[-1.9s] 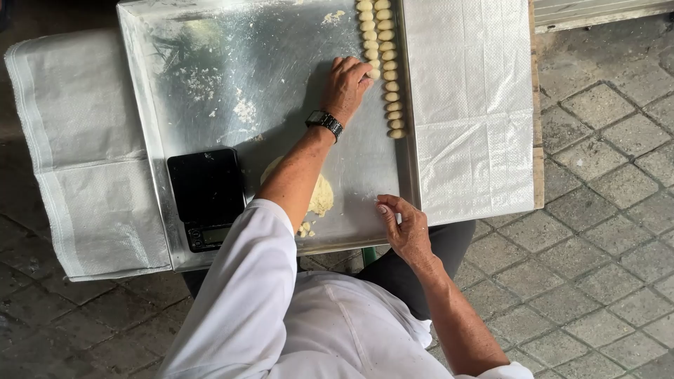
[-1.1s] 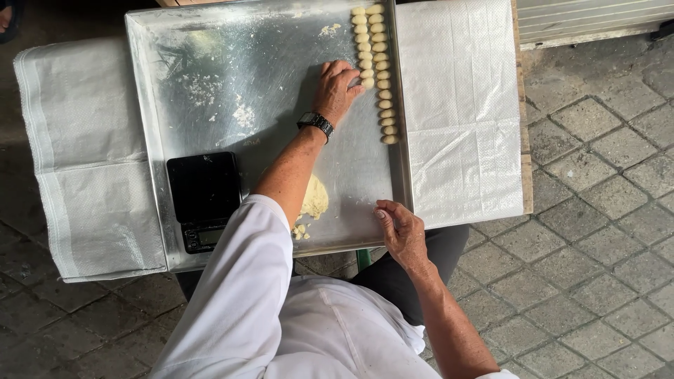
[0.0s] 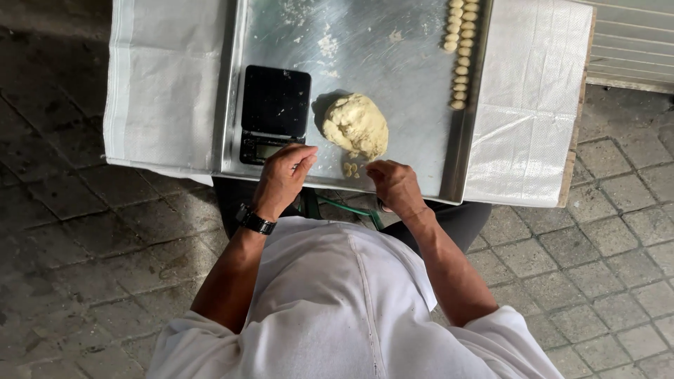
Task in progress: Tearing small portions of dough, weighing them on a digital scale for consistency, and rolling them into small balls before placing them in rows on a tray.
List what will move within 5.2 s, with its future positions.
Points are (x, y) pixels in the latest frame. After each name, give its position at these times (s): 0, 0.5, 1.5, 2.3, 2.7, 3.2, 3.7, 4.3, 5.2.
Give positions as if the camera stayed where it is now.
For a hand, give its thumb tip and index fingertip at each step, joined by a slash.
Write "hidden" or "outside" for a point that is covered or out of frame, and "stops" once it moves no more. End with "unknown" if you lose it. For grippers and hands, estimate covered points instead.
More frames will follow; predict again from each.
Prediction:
large lump of dough: (356, 125) (356, 125) (362, 125) (361, 120) (363, 125) (372, 137) (364, 143) (376, 145) (378, 163)
left hand: (314, 156)/(319, 148) (315, 167)/(321, 160) (350, 128)/(366, 122) (352, 144)/(351, 107) (358, 143)/(359, 101) (356, 147)/(362, 114) (358, 180)/(365, 159) (364, 169)/(360, 128) (329, 159)/(331, 119)
right hand: (369, 171)/(365, 168) (353, 166)/(352, 161) (369, 135)/(372, 126) (350, 141)/(375, 116) (366, 137)/(377, 116) (370, 147)/(384, 127) (388, 142)/(387, 130) (374, 147)/(387, 129) (375, 168)/(376, 162)

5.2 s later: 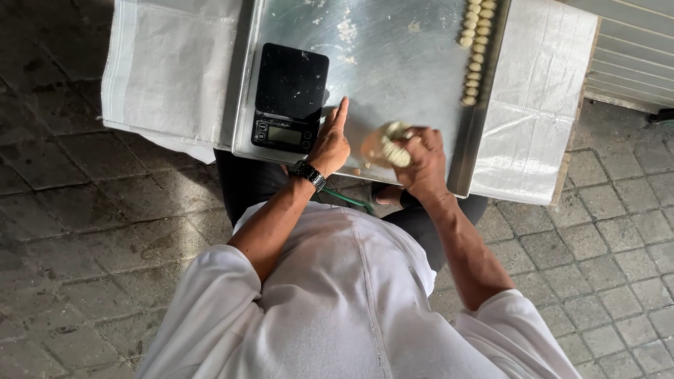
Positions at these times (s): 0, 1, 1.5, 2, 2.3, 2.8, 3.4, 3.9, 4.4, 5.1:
large lump of dough: (393, 145) (413, 129) (397, 119) (398, 117) (394, 124) (386, 126) (392, 109) (396, 126) (373, 101) (389, 123)
left hand: (339, 140)/(346, 99) (368, 156)/(368, 161) (382, 131)/(389, 124) (405, 121)/(395, 93) (381, 103)/(381, 89) (377, 81)/(384, 91) (370, 78)/(385, 96) (395, 78)/(404, 104) (346, 66)/(357, 76) (398, 97)/(387, 79)
right hand: (389, 150)/(392, 144) (418, 130)/(434, 121) (395, 121)/(412, 111) (411, 107)/(430, 91) (424, 100)/(417, 106) (408, 102)/(403, 115) (374, 110)/(412, 80) (415, 100)/(407, 109) (451, 97)/(432, 91) (421, 98)/(416, 116)

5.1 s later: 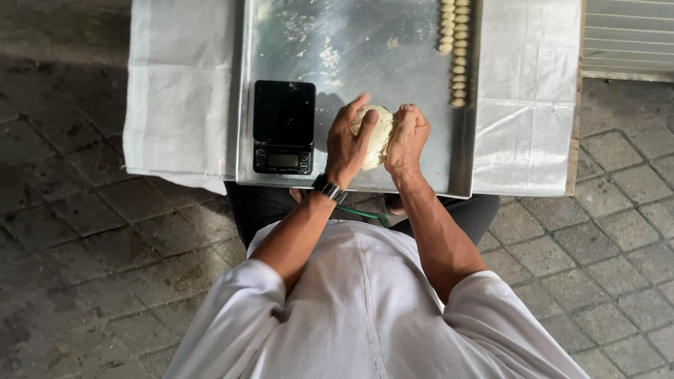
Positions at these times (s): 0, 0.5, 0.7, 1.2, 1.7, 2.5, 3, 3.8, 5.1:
large lump of dough: (374, 136) (364, 134) (370, 125) (379, 145) (363, 128) (363, 105) (363, 134) (363, 136) (367, 111)
left hand: (374, 111)/(366, 96) (343, 102)/(352, 110) (350, 106)/(363, 105) (366, 102)/(368, 126) (330, 99)/(354, 103) (350, 198)/(352, 178) (332, 185)/(346, 185) (337, 185)/(346, 183) (341, 184)/(346, 182)
right hand: (403, 108)/(400, 126) (420, 87)/(404, 86) (356, 134)/(392, 99) (399, 113)/(379, 116) (353, 134)/(368, 106) (342, 66)/(360, 31) (332, 157)/(351, 115) (334, 150)/(348, 112) (360, 110)/(365, 102)

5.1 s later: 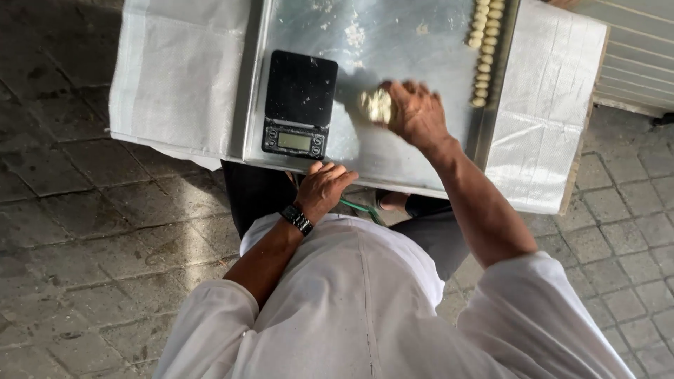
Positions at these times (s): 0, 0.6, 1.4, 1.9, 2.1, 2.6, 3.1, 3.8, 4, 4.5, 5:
large lump of dough: (388, 106) (387, 122) (374, 117) (382, 105) (387, 108) (375, 98) (382, 154) (380, 133) (381, 151) (373, 106) (376, 115)
right hand: (381, 104)/(387, 96) (350, 113)/(371, 73) (349, 81)/(373, 44) (365, 124)/(375, 88) (366, 132)/(361, 99) (354, 57)/(371, 14) (349, 188)/(348, 152) (344, 138)/(341, 96) (344, 177)/(348, 138) (348, 71)/(356, 27) (356, 94)/(365, 47)

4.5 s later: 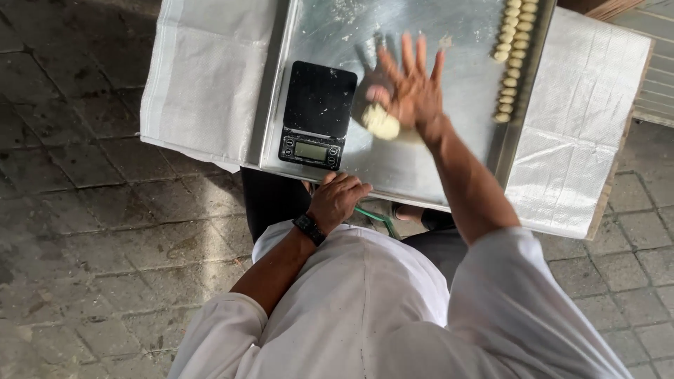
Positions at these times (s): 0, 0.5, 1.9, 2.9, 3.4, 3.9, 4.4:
large lump of dough: (392, 122) (395, 130) (400, 156) (412, 137) (420, 140) (410, 137) (402, 139)
left hand: (365, 191)/(367, 189) (358, 192)/(371, 190) (367, 193)/(368, 189) (413, 152)/(424, 126) (409, 151)/(423, 123) (402, 168)/(417, 136) (362, 200)/(365, 168)
right hand: (368, 87)/(379, 44) (375, 110)/(387, 63) (363, 177)/(363, 139) (433, 153)/(439, 144) (444, 167)/(449, 164) (473, 181)/(474, 173) (463, 172)/(465, 161)

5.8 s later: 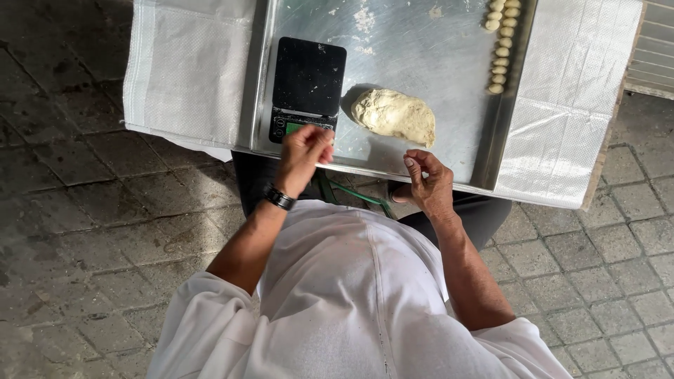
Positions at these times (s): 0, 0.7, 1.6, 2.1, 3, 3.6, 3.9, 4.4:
small torn dough piece: (329, 136) (309, 85) (323, 80) stops
tiny pinch of dough: hidden hidden hidden hidden (428, 144) (421, 165) (399, 170) (378, 176)
left hand: (332, 132)/(332, 137) (322, 89)/(313, 80) (245, 89)/(244, 79) (239, 93)/(241, 87) (343, 120)/(352, 118) (421, 170)/(430, 142) (396, 173)/(406, 158) (377, 175)/(380, 171)
right hand: (408, 159)/(408, 153) (398, 161)/(398, 157) (438, 142)/(445, 136) (435, 143)/(436, 142) (427, 146)/(432, 142) (428, 157)/(428, 155) (397, 164)/(402, 162) (374, 172)/(383, 166)

